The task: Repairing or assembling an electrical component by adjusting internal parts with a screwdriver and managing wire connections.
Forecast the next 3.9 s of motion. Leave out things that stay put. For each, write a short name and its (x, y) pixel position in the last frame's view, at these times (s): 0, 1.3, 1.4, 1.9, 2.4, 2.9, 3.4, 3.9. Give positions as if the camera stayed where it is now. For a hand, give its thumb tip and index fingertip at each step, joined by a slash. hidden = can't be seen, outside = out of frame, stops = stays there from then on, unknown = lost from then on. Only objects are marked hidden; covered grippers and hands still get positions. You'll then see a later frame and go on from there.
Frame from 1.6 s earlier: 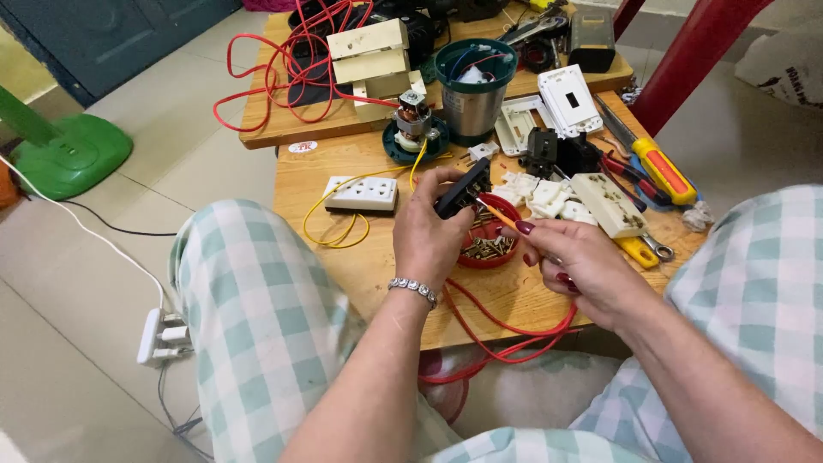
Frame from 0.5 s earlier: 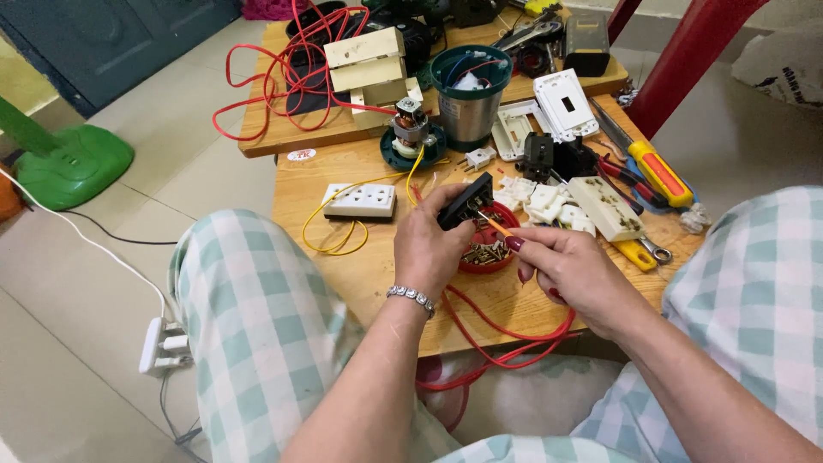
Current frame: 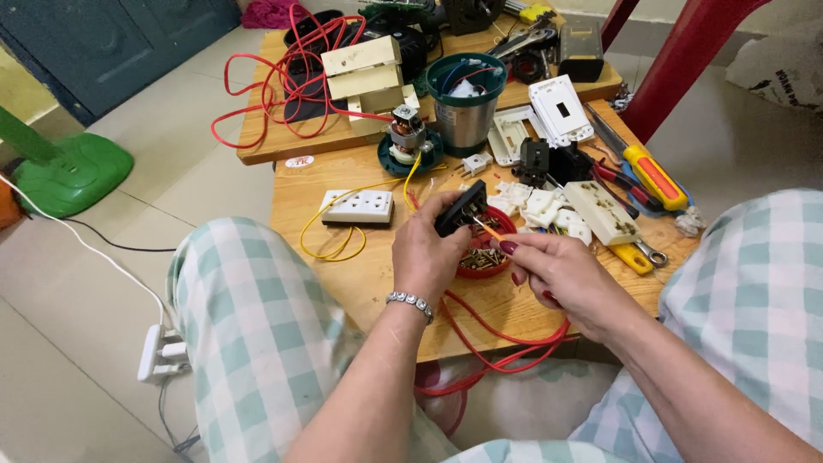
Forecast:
black electrical socket base: (462, 208) (483, 225) (484, 225) (492, 247) (638, 194) (596, 193) (621, 206) (621, 206)
thin orange screwdriver: (502, 240) (524, 232) (522, 240) (520, 249) (666, 202) (620, 193) (599, 195) (575, 201)
left hand: (466, 232)/(462, 197) (477, 215)/(469, 201) (483, 212)/(478, 202) (465, 203)/(470, 212) (434, 212)/(435, 208) (427, 212)/(426, 204) (410, 204)/(382, 181) (392, 221)/(352, 203)
right hand: (514, 251)/(499, 236) (496, 233)/(499, 231) (488, 245)/(499, 233) (479, 252)/(495, 236) (613, 205)/(658, 191) (590, 217)/(620, 189) (584, 206)/(592, 192) (564, 221)/(558, 206)

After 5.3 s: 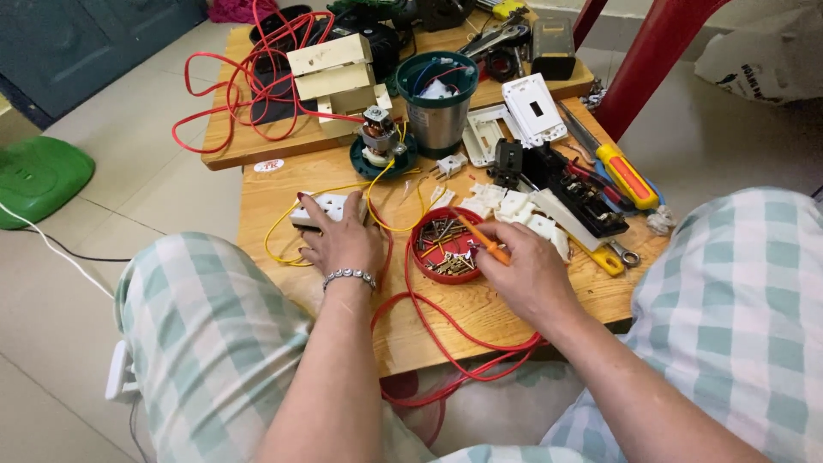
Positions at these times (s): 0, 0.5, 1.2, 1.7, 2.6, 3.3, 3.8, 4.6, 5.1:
thin orange screwdriver: (482, 238) (458, 257) (500, 235) (531, 210) (473, 240) (462, 242) (466, 230) (467, 239) (478, 257)
white three-outlet power strip with yellow wire: (327, 210) (328, 206) (430, 191) (471, 206) (358, 188) (397, 209) (410, 212) (417, 211) (425, 215)
left hand: (365, 230)/(359, 196) (345, 205)/(328, 195) (442, 204)/(421, 165) (448, 229)/(414, 183) (362, 181)/(323, 184) (415, 232)/(387, 197) (428, 224)/(412, 203) (418, 236)/(405, 198) (427, 242)/(418, 212)
right hand: (483, 254)/(475, 232) (476, 273)/(458, 250) (499, 202)/(474, 224) (515, 208)/(520, 212) (454, 237)/(455, 236) (466, 258)/(461, 233) (478, 244)/(462, 223) (480, 247)/(462, 231) (479, 250)/(480, 258)

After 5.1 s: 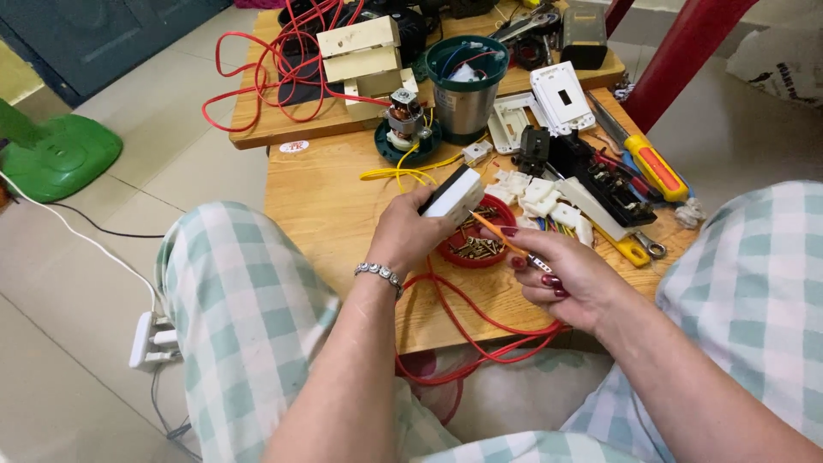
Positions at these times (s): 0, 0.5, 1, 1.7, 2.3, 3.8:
left hand: (452, 226)/(443, 196) (453, 233)/(449, 200) (454, 230)/(449, 200) (459, 230)/(456, 208) (459, 225)/(457, 191) (457, 231)/(453, 194)
right hand: (508, 233)/(508, 241) (509, 244)/(490, 243) (515, 253)/(497, 229) (512, 248)/(498, 224) (513, 236)/(498, 234) (507, 254)/(497, 223)

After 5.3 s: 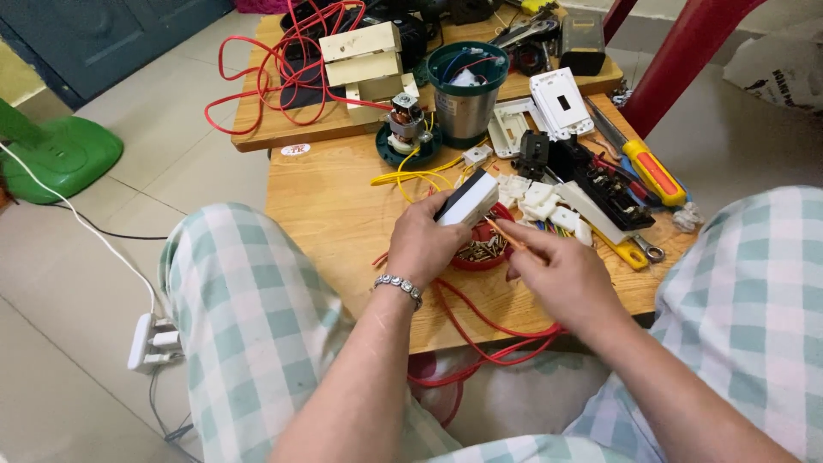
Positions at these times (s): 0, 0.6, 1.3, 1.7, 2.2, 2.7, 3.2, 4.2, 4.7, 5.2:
right hand: (522, 262)/(502, 226) (517, 258)/(498, 224) (516, 259)/(505, 231) (508, 256)/(496, 227) (514, 255)/(503, 232) (520, 268)/(496, 230) (518, 266)/(504, 230) (514, 255)/(501, 238) (517, 244)/(503, 230) (519, 244)/(500, 234)

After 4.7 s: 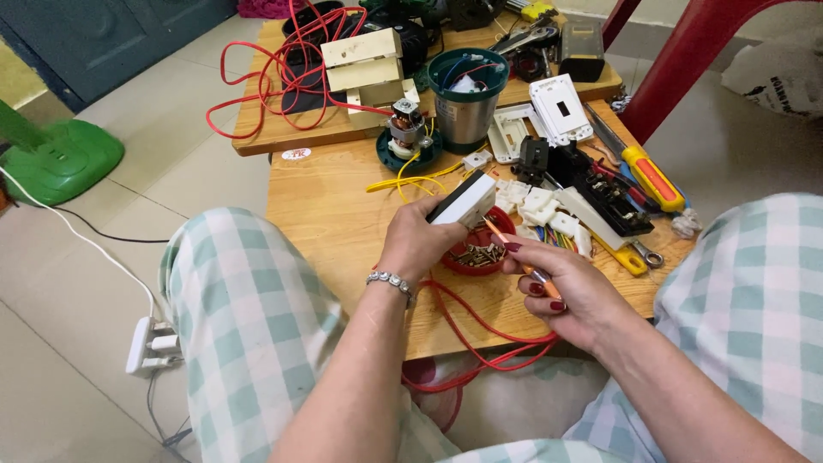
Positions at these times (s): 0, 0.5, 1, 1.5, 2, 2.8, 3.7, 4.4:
right hand: (514, 247)/(500, 234) (516, 248)/(497, 238) (515, 266)/(501, 240) (521, 263)/(512, 238) (523, 261)/(509, 229) (519, 251)/(506, 241) (520, 266)/(514, 244) (526, 259)/(515, 244)

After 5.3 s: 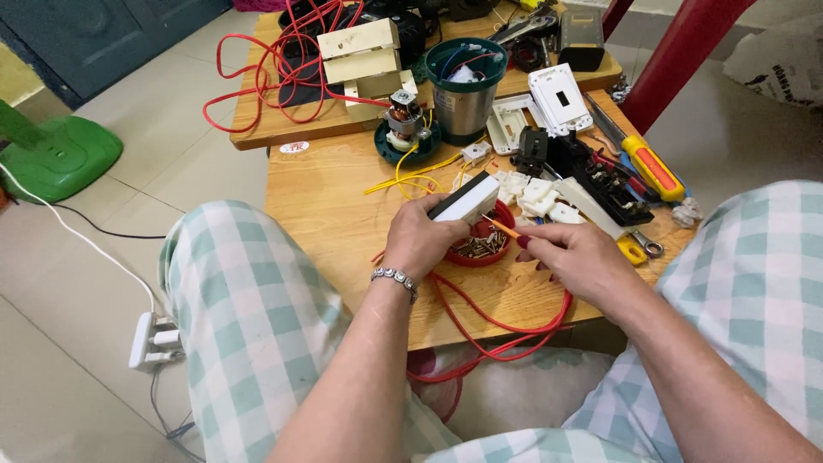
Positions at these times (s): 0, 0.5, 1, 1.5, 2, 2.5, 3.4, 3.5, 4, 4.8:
thin orange screwdriver: (517, 235) (525, 232) (525, 217) (523, 219) (531, 219) (491, 226) (489, 237) (495, 242) (494, 252) (493, 259)
white three-outlet power strip with yellow wire: (465, 202) (469, 204) (479, 208) (480, 211) (449, 194) (446, 193) (454, 197) (457, 197) stops
left hand: (472, 223)/(454, 205) (475, 230)/(459, 207) (484, 233)/(467, 210) (480, 239)/(466, 209) (460, 220)/(437, 199) (421, 173)/(432, 190) (432, 177)/(439, 190) (437, 178)/(441, 191) (449, 191)/(453, 196) (444, 196)/(447, 202)
right hand: (534, 251)/(520, 237) (541, 252)/(531, 236) (503, 234)/(503, 227) (499, 238)/(500, 234) (512, 237)/(509, 231) (508, 245)/(495, 218) (506, 244)/(488, 228) (507, 241)/(489, 228) (492, 251)/(485, 263) (492, 255)/(478, 247)

